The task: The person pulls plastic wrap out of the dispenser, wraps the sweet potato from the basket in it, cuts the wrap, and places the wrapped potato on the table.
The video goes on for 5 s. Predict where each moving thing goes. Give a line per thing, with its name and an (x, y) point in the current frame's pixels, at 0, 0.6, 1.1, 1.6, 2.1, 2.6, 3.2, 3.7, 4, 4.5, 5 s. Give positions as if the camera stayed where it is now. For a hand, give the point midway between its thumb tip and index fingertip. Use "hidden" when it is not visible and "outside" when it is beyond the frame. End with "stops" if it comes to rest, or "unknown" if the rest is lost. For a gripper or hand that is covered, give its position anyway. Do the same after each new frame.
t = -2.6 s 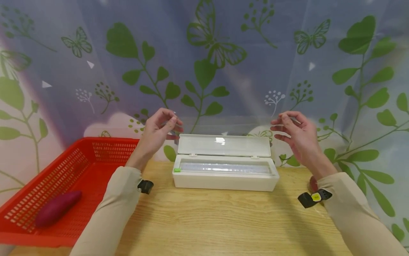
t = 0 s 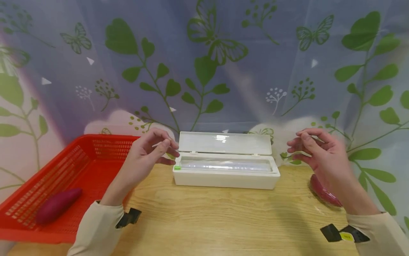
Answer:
clear plastic wrap sheet: (230, 153) (229, 174) (227, 198) (226, 216) stops
left hand: (174, 144) (180, 174) (184, 212) (184, 237) (183, 237) (180, 237) (181, 199) (166, 174) (148, 166) (126, 167) (104, 186)
right hand: (294, 137) (286, 168) (282, 212) (266, 240) (267, 241) (263, 229) stops

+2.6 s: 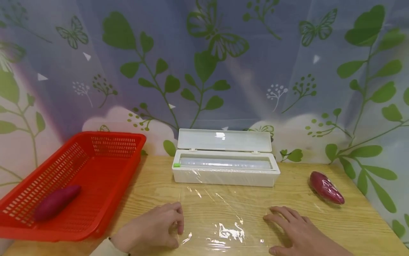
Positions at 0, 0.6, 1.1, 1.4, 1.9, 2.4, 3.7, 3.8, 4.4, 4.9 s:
purple sweet potato: (57, 203) (57, 203) (57, 203) hidden hidden hidden (66, 198) (67, 197) (79, 181) (97, 166)
left hand: (179, 235) (180, 197) (165, 172) (147, 165) (125, 165) (102, 184) (82, 191) (84, 191) (93, 181) (110, 164)

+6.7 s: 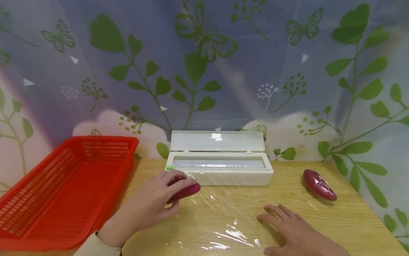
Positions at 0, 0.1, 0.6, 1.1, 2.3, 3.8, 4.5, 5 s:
purple sweet potato: (181, 191) (188, 192) (215, 198) (226, 206) (220, 206) stops
clear plastic wrap sheet: (219, 215) (219, 215) (219, 215) (219, 215) (219, 215) (220, 198) (217, 193) (217, 194)
left hand: (190, 188) (195, 191) (219, 197) (230, 205) (204, 218) (177, 204) (179, 192) (179, 196)
right hand: (258, 225) (258, 225) (257, 225) (258, 226) (268, 230) (271, 211) (260, 195) (258, 200)

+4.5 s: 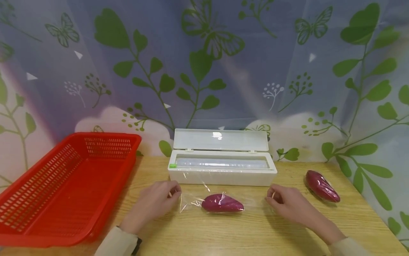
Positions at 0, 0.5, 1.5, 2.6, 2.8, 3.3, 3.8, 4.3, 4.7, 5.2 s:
purple sweet potato: (222, 203) (222, 203) (222, 204) (222, 193) (222, 191) (222, 191) (221, 199) (221, 202) (224, 204) (224, 205)
clear plastic wrap sheet: (223, 193) (223, 195) (223, 195) (222, 187) (222, 186) (222, 187) (222, 192) (222, 194) (220, 198) (211, 201)
left hand: (181, 191) (181, 195) (209, 199) (211, 190) (211, 186) (211, 187) (209, 189) (205, 189) (185, 167) (181, 164)
right hand: (263, 196) (261, 200) (248, 201) (230, 192) (229, 190) (230, 190) (232, 194) (232, 198) (234, 191) (221, 176)

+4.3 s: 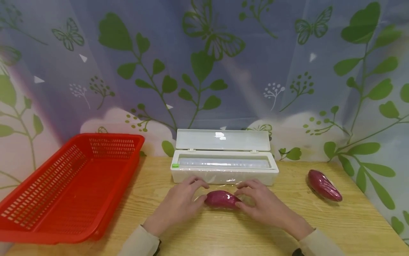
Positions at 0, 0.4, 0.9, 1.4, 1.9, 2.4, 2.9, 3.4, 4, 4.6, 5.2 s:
green slide cutter: (175, 165) (175, 165) (175, 165) (175, 165) (175, 165) (174, 166) (180, 166) (203, 165) (228, 167) (250, 167) (251, 167)
left hand: (207, 188) (187, 166) (183, 164) stops
right hand: (234, 197) (236, 190) (222, 176) (190, 162) (178, 164) (177, 164) (182, 166) (202, 166) (228, 167) (248, 168) (249, 168)

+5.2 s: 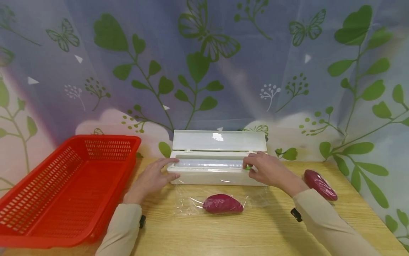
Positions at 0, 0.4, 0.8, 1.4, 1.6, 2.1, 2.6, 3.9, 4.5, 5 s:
green slide cutter: (248, 168) (251, 168) (265, 168) (270, 168) stops
left hand: (181, 165) (180, 165) (181, 165) (181, 165) (180, 165) (179, 170) (179, 173) (177, 189) (178, 189) (180, 201)
right hand: (246, 168) (249, 168) (263, 169) (268, 169) (266, 169) (260, 172) (255, 177) (258, 196) (250, 189) (255, 202)

